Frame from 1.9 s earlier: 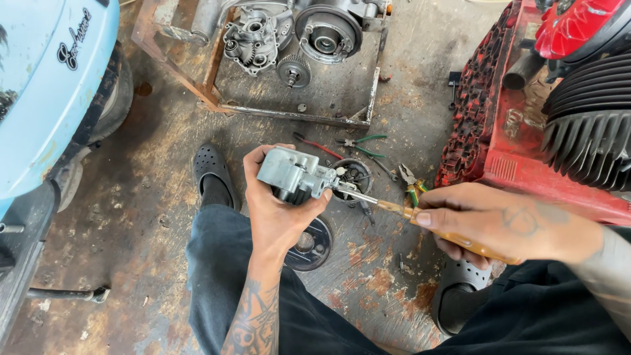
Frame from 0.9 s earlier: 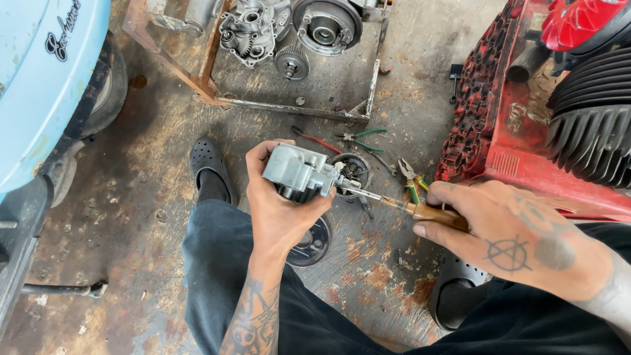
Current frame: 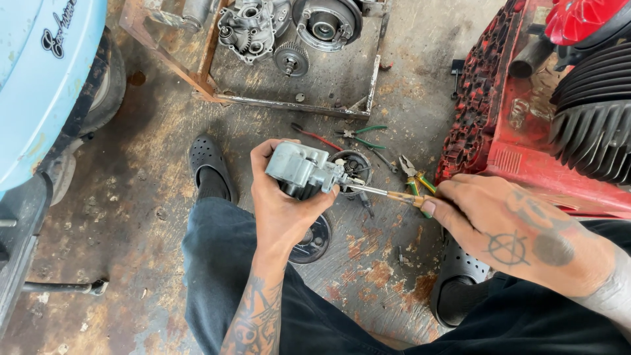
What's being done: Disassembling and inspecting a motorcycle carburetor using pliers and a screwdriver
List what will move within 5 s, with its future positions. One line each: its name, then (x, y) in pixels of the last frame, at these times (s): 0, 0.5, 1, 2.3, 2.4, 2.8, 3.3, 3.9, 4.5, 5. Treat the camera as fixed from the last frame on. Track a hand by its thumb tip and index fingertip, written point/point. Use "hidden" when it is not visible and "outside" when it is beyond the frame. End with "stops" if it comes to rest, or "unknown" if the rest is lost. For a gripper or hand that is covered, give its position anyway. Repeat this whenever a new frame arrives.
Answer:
grey metal carburetor: (301, 170) (304, 170) (307, 170) (337, 180) (338, 180) (343, 183) (308, 161) (273, 153) (266, 165) (275, 177)
flathead screwdriver with amber handle: (422, 202) (426, 201) (427, 202) (376, 173) (374, 176) (385, 172) (450, 128) (402, 225) (418, 229) (429, 230)
left hand: (331, 191)/(287, 147) (334, 192)/(291, 147) (334, 192)/(290, 148) (351, 197)/(343, 169) (350, 196)/(341, 169) (351, 200)/(348, 174) (308, 163)/(327, 144) (299, 166)/(258, 134) (310, 175)/(237, 144) (319, 189)/(238, 147)
right hand: (437, 223)/(436, 192) (438, 219)/(441, 198) (430, 214)/(447, 203) (375, 200)/(375, 186) (372, 203)/(376, 191) (370, 209)/(375, 194) (424, 182)/(409, 143) (404, 237)/(384, 227) (418, 219)/(386, 236) (422, 222)/(391, 237)

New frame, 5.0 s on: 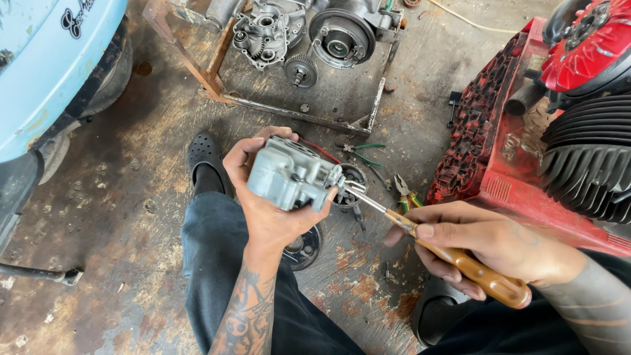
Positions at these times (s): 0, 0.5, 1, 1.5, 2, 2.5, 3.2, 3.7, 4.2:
grey metal carburetor: (293, 177) (305, 179) (305, 178) (314, 178) (317, 168) (368, 201) (373, 182) (374, 182) (386, 198)
flathead screwdriver with amber handle: (429, 242) (419, 225) (419, 218) (419, 220) (438, 172) (399, 181) (427, 158) (427, 164) (425, 173)
left hand: (332, 193)/(263, 144) (337, 198)/(279, 146) (339, 195)/(279, 145) (345, 200)/(289, 143) (329, 180)/(312, 155) (364, 192)/(383, 200) (377, 219)/(378, 183) (373, 202)/(372, 214) (376, 203)/(375, 222)
right hand: (423, 233)/(391, 245) (437, 247)/(422, 218) (427, 243)/(431, 216) (422, 240)/(431, 226) (420, 211)/(411, 176) (395, 215)/(378, 182) (404, 201)/(393, 165) (409, 203)/(399, 167) (413, 230)/(405, 185)

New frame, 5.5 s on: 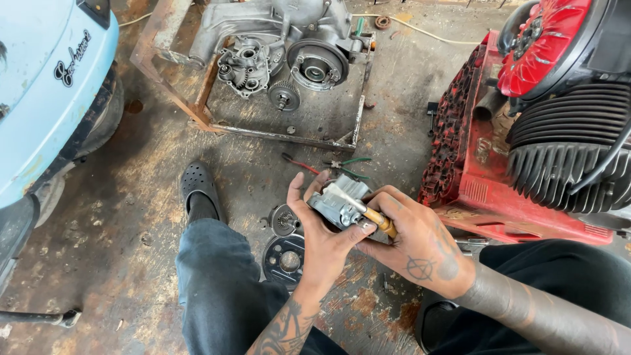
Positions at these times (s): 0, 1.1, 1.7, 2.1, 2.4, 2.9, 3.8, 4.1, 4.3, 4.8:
grey metal carburetor: (340, 201) (294, 186) (295, 187) (296, 187) (297, 188) (298, 188) (304, 189) stops
flathead screwdriver with amber handle: (373, 215) (402, 228) (404, 236) (406, 237) (405, 237) (408, 239) (405, 222) stops
left hand: (374, 230)/(307, 177) (321, 206)/(278, 164) (323, 208)/(277, 166) (324, 207)/(277, 168) (324, 208)/(279, 168) (324, 210)/(280, 168) (326, 211)/(285, 169) stops
right hand: (359, 243)/(371, 217) (419, 246)/(389, 226) (412, 243)/(382, 237) (412, 242)/(384, 234) (412, 240)/(382, 235) (410, 240)/(378, 243) (404, 238)/(418, 231) (415, 229)/(414, 229) (407, 235)/(417, 227) (440, 248)/(409, 223)

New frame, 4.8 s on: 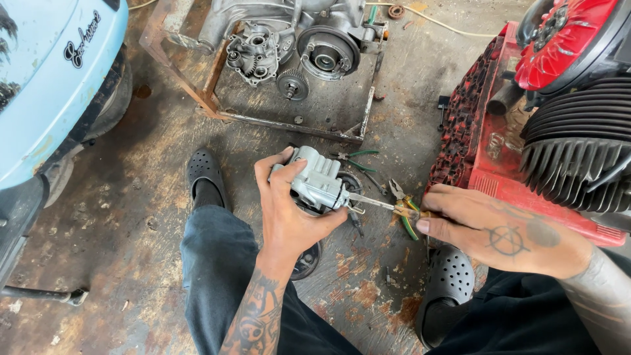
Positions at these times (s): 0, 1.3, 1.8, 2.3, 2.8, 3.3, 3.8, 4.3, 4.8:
grey metal carburetor: (317, 180) (319, 181) (317, 181) (316, 179) (316, 179) (318, 180) (335, 186) (361, 200) (362, 199)
flathead screwdriver with amber handle: (418, 215) (419, 214) (419, 213) (419, 209) (419, 210) (423, 208) (433, 177) (385, 223) (387, 223)
left hand: (337, 207)/(298, 161) (340, 208)/(303, 162) (340, 206)/(301, 161) (339, 205)/(298, 161) (340, 206)/(300, 162) (342, 206)/(301, 161) (354, 213)/(316, 166) (372, 221)/(362, 189) (371, 222)/(363, 195)
right hand: (454, 246)/(421, 220) (423, 234)/(435, 217) (432, 236)/(424, 213) (436, 236)/(421, 210) (433, 241)/(422, 205) (420, 233)/(431, 206) (415, 188)/(405, 185) (386, 188)/(364, 212) (384, 191)/(369, 223)

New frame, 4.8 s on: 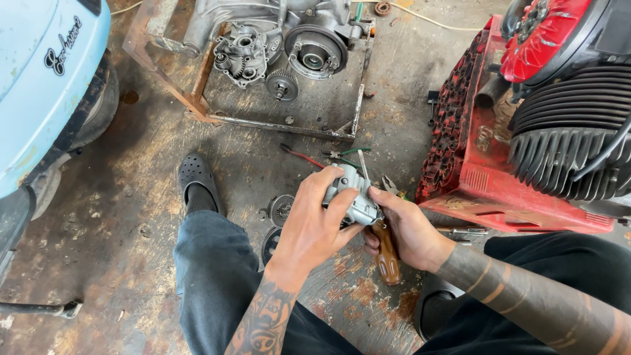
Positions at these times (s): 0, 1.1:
grey metal carburetor: (353, 196) (338, 190)
flathead screwdriver with amber handle: (379, 219) (389, 206)
left hand: (363, 219)/(353, 191) (363, 218)/(332, 186)
right hand: (374, 187)/(361, 219) (372, 207)/(358, 195)

